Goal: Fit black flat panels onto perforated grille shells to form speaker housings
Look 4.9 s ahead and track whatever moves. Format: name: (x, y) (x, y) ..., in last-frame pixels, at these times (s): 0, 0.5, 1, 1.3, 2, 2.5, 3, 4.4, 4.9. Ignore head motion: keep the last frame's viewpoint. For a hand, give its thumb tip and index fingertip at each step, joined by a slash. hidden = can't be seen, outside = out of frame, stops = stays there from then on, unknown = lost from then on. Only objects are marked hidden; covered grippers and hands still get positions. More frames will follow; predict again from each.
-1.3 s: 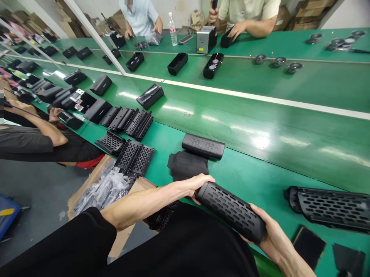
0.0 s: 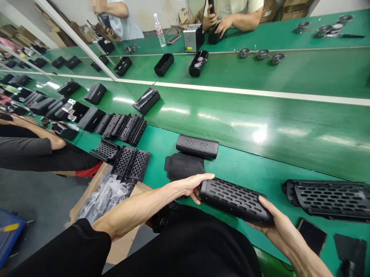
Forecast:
black perforated grille shell with mesh lining: (236, 200) (233, 198) (238, 182) (245, 197) (230, 215) (230, 219) (228, 215) (237, 207) (239, 208)
black speaker housing with glossy panel: (236, 205) (233, 201) (238, 184) (246, 195) (232, 206) (232, 210) (229, 209) (236, 210) (238, 210)
left hand: (213, 175)/(211, 188) (213, 176)/(209, 179) (210, 173)/(208, 173) (216, 182)/(216, 169) (209, 200)/(207, 173) (209, 204)/(208, 178) (210, 190)/(209, 180) (212, 194)/(214, 178) (209, 203)/(212, 171)
right hand: (256, 197)/(253, 196) (259, 197)/(254, 189) (260, 195)/(251, 183) (243, 197)/(250, 173) (255, 226)/(259, 205) (252, 224)/(258, 205) unknown

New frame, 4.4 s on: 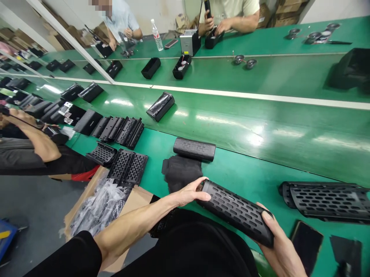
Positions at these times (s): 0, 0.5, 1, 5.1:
black perforated grille shell with mesh lining: (236, 211) (235, 217) (239, 188) (288, 144)
black speaker housing with glossy panel: (235, 214) (231, 226) (232, 192) (276, 156)
black perforated grille shell: (136, 168) (136, 168) (136, 168) (231, 196)
black perforated grille shell: (120, 165) (120, 165) (120, 165) (236, 190)
left hand: (210, 198)/(212, 181) (207, 208)/(210, 175) (191, 166)/(190, 158) (225, 191)/(216, 171)
right hand: (263, 211)/(257, 205) (259, 228)/(262, 207) (251, 203)/(255, 190) unknown

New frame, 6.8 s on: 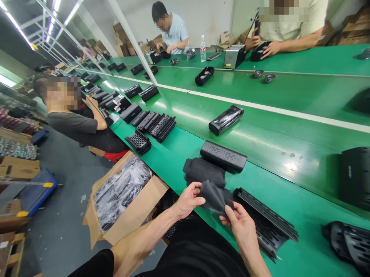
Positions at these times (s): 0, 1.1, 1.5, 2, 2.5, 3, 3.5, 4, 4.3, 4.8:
black perforated grille shell: (265, 225) (265, 225) (265, 225) (265, 225) (265, 225) (261, 225) (262, 223) (263, 221) (262, 220) (268, 213)
black mesh fabric sheet: (216, 198) (210, 207) (212, 205) (220, 221) (253, 224) (254, 226) (253, 227) (253, 226) (253, 225) (257, 222)
left hand: (206, 200)/(204, 188) (197, 184)/(217, 193) (199, 182)/(220, 188) (209, 188)/(233, 205) (237, 207)/(235, 201) (234, 198)/(229, 201) (235, 195)/(225, 196) (233, 192)/(225, 193) (233, 190)/(226, 192) (231, 185)/(226, 186)
right hand: (226, 204)/(225, 203) (202, 228)/(200, 219) (225, 225)/(227, 235) (243, 222)/(243, 223) (279, 236)/(288, 244) (280, 239)/(284, 244) (289, 242)/(291, 245) (292, 245)/(293, 244) (292, 245)/(294, 244) (294, 244)/(298, 242)

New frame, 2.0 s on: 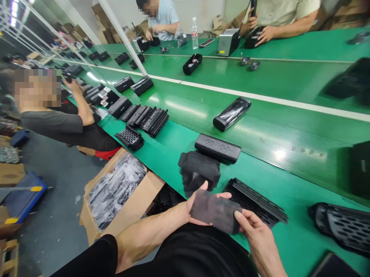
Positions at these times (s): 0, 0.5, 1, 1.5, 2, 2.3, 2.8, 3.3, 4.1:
black perforated grille shell: (254, 204) (254, 204) (256, 213) (257, 213) (259, 211) (258, 210) (264, 204) stops
black mesh fabric sheet: (216, 212) (247, 212) (248, 214) (247, 215) (248, 214) (248, 214) (251, 210) stops
left hand: (204, 180)/(228, 196) (232, 197)/(230, 191) (229, 189)/(224, 192) (230, 186)/(221, 187) (228, 183)/(221, 184) (228, 182)/(222, 183) (226, 177)/(221, 178) stops
right hand: (238, 211)/(238, 212) (272, 221)/(279, 227) (272, 224)/(275, 228) (281, 227)/(283, 228) (284, 229)/(284, 227) (284, 229)/(285, 227) (286, 228)/(289, 225) (285, 229)/(286, 219) (282, 229)/(280, 214)

